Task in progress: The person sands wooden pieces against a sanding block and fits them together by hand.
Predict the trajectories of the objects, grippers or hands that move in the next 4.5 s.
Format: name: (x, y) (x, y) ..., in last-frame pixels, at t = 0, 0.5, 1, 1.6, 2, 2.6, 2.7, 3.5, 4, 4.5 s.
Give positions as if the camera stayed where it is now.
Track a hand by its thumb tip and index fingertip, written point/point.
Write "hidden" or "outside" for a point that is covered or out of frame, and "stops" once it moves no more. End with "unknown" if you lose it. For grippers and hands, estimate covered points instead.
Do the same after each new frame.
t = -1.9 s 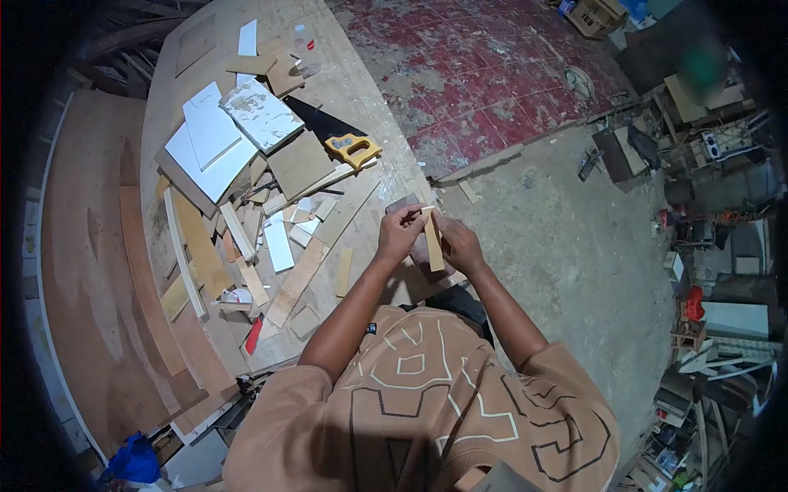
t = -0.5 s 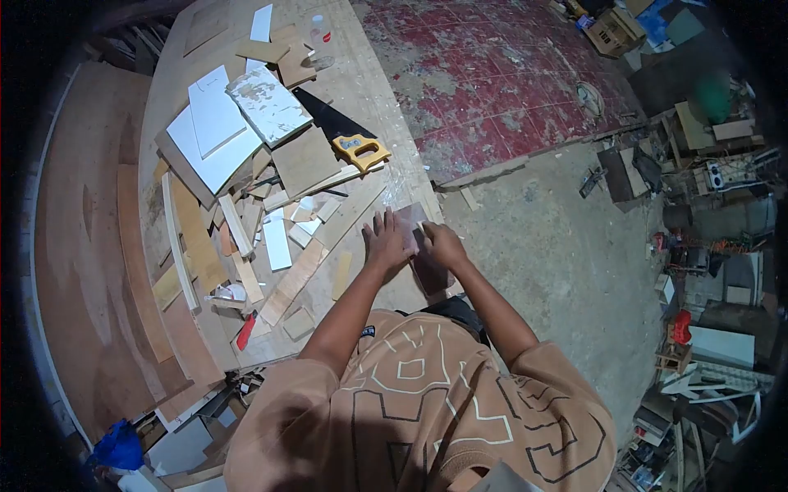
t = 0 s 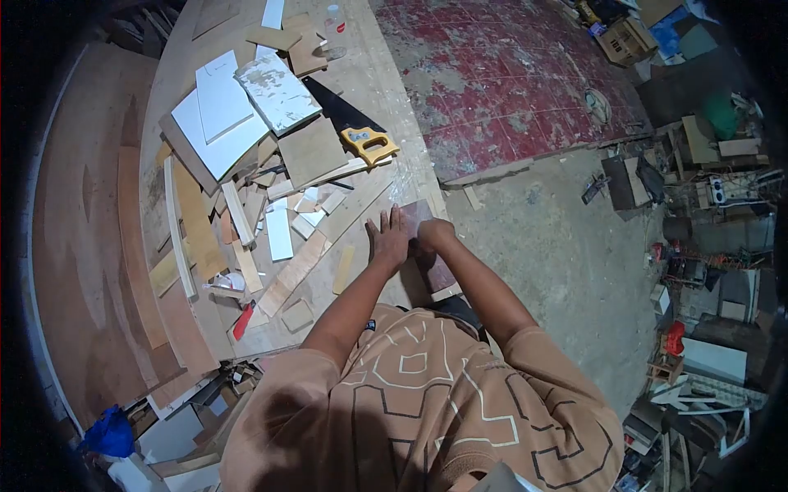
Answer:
small pale wooden strip: (416, 245) (422, 247) hidden hidden hidden hidden hidden (451, 232) (456, 246) (461, 264)
left hand: (400, 238)/(400, 210) (409, 249)/(400, 211) (410, 248)/(399, 213) (404, 244)/(400, 212) (405, 240)/(398, 208) (414, 253)/(400, 210) unknown
right hand: (425, 242)/(427, 239) (434, 248)/(437, 246) (432, 241)/(434, 239) (417, 216)/(423, 214) (419, 256)/(418, 243) (415, 214)/(418, 211) (418, 225)/(422, 223) (447, 238)/(444, 222) (450, 253)/(450, 237) (456, 261)/(453, 243)

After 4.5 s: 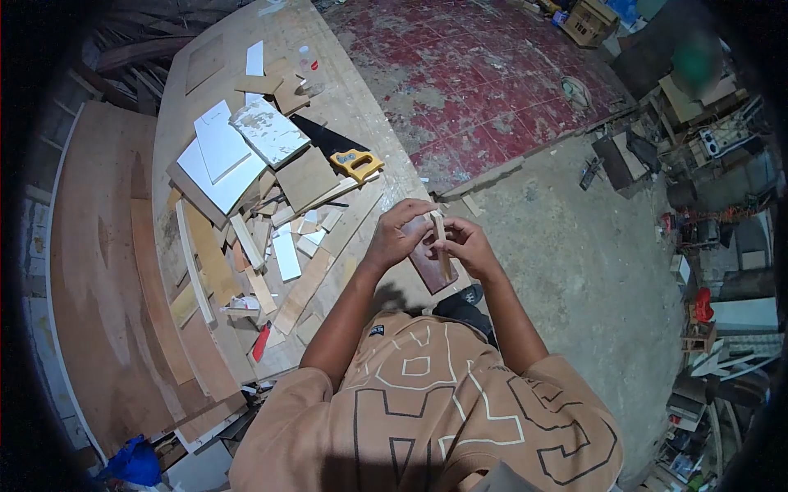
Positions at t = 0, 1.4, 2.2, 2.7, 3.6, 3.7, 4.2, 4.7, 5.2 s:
small pale wooden strip: (442, 244) (438, 229) (427, 230) (412, 223) (413, 226) (415, 244) (420, 216) (432, 231) (431, 221)
left hand: (430, 227)/(434, 208) (430, 216)/(430, 208) (417, 246)/(414, 246) (415, 257)/(390, 224) (415, 260)/(389, 224) (414, 261)/(389, 224) (416, 257)/(395, 219) stops
right hand: (437, 243)/(433, 227) (443, 245)/(442, 231) (424, 240)/(427, 226) (411, 230)/(412, 224) (412, 234)/(409, 222) (415, 249)/(412, 241) (414, 218)/(417, 214) (429, 235)/(429, 228) (418, 228)/(428, 226)

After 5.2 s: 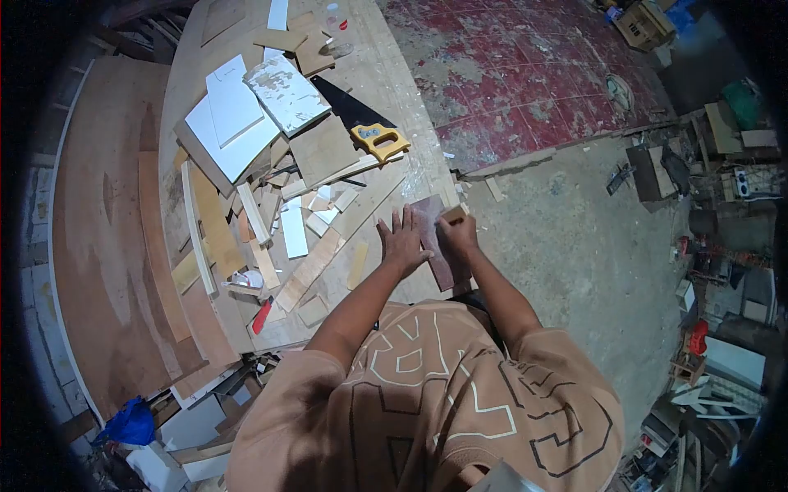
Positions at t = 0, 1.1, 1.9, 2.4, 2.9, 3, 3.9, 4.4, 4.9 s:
small pale wooden strip: (453, 215) (462, 198) (449, 271) (450, 232) (446, 226) (449, 220) (484, 229) (482, 241) (482, 233)
right hand: (438, 221)/(449, 219) (458, 190)/(460, 188) (446, 258)/(443, 249) (450, 218)/(452, 211) (445, 240)/(449, 231) (449, 212)/(450, 206) (470, 226)/(464, 218) (470, 236)/(463, 229) (492, 234)/(503, 220)

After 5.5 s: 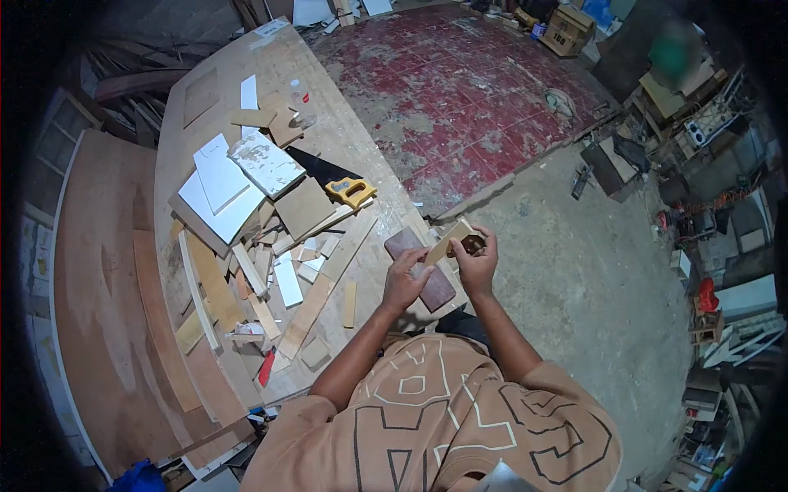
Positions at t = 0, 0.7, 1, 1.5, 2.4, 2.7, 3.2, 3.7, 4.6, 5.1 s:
small pale wooden strip: (447, 242) (417, 250) (398, 262) (381, 259) (395, 281) (392, 288) (383, 286) (372, 294) (418, 266) (434, 241)
wooden sanding block with maroon sandpaper: (424, 271) (424, 271) (424, 271) (417, 264) (449, 234) (448, 232) (439, 266) (458, 213) (497, 239) (511, 266)
left hand: (432, 270)/(429, 248) (399, 256)/(392, 244) (388, 251)/(388, 247) (382, 258)/(377, 253) (402, 284)/(392, 274) (398, 292)/(386, 282) (392, 290)/(381, 281) (379, 298)/(368, 289) (416, 272)/(416, 259) (432, 249)/(433, 236)
right hand: (454, 240)/(469, 224) (436, 253)/(444, 245) (409, 283)/(414, 283) (413, 290)/(426, 258) (454, 242)/(451, 240) (453, 240)/(453, 238) (449, 277)/(443, 261) (458, 226)/(464, 215) (500, 242)/(508, 233) (518, 265)/(507, 273)

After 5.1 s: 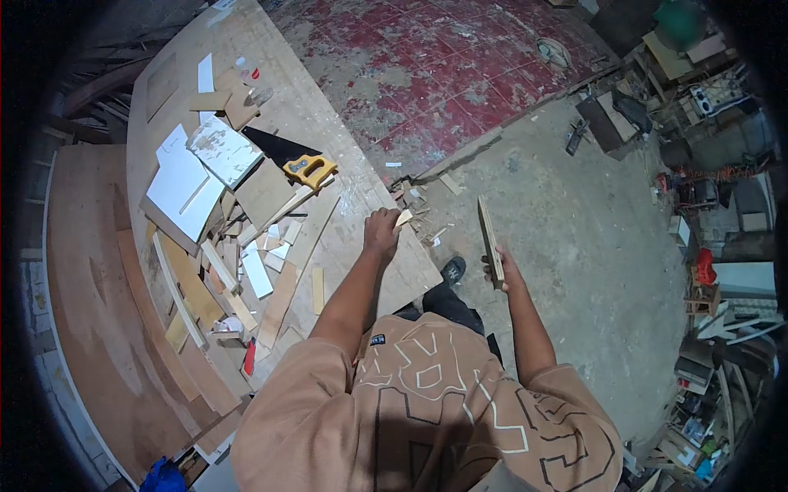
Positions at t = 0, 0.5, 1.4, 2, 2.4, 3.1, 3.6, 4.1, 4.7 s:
wooden sanding block with maroon sandpaper: (490, 242) (467, 227) (414, 209) (425, 217) (435, 217) (419, 213) (432, 231) (434, 215) (413, 188)
left hand: (399, 229)/(400, 215) (396, 204)/(381, 190) (380, 203)/(359, 188) (382, 201)/(353, 198) stops
right hand: (498, 243)/(487, 250) (484, 232)/(461, 233) (417, 209)/(410, 211) (432, 227)/(426, 211) (436, 219)/(431, 215) (420, 216)/(416, 210) (437, 236)/(429, 225) (438, 216)/(432, 212) (410, 194)/(411, 182)

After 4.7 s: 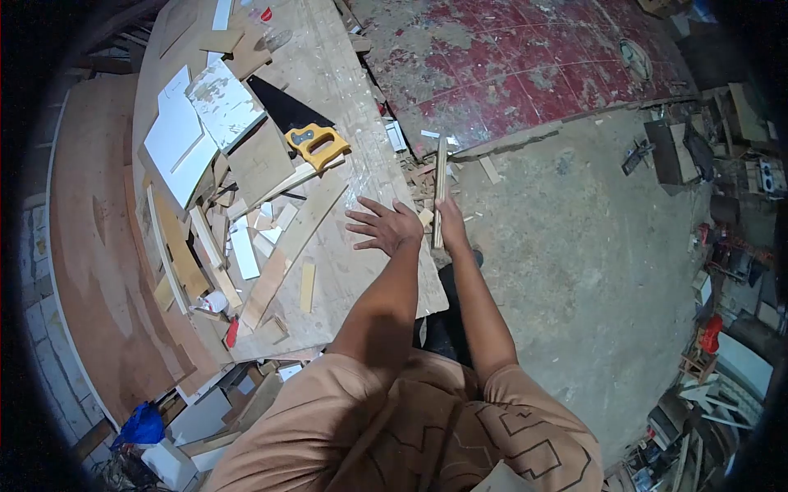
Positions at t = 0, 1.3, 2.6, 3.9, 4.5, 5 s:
wooden sanding block with maroon sandpaper: (441, 192) (442, 216) (448, 172) (441, 175) (438, 212) (439, 215)
right hand: (435, 201)/(440, 182) (448, 235)/(447, 211) (444, 185)/(453, 166) (440, 187)/(446, 166) (442, 225)/(442, 209) (442, 235)/(443, 209)

